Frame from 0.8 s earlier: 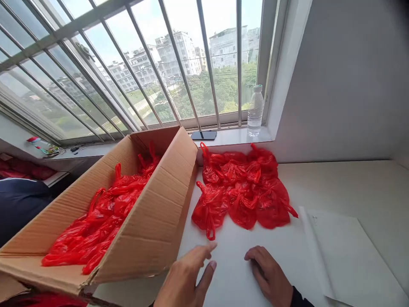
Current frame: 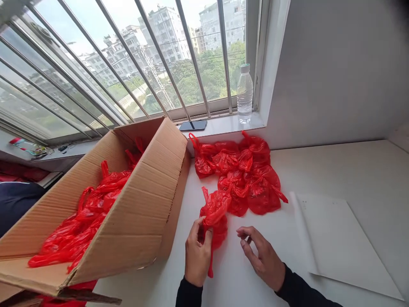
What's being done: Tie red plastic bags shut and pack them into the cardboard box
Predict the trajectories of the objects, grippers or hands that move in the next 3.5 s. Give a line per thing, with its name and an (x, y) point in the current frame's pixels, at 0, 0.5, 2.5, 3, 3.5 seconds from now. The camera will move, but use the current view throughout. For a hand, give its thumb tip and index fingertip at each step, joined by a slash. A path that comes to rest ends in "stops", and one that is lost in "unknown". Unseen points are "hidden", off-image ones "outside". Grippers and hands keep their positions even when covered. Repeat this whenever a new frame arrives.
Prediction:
red plastic bag: (215, 221) (234, 248) (188, 210) (188, 210) (200, 210)
left hand: (210, 226)/(210, 218) (226, 250)/(227, 240) outside (184, 248)/(182, 234) (197, 227)/(203, 210)
right hand: (245, 241)/(237, 234) (240, 227)/(237, 230) unknown

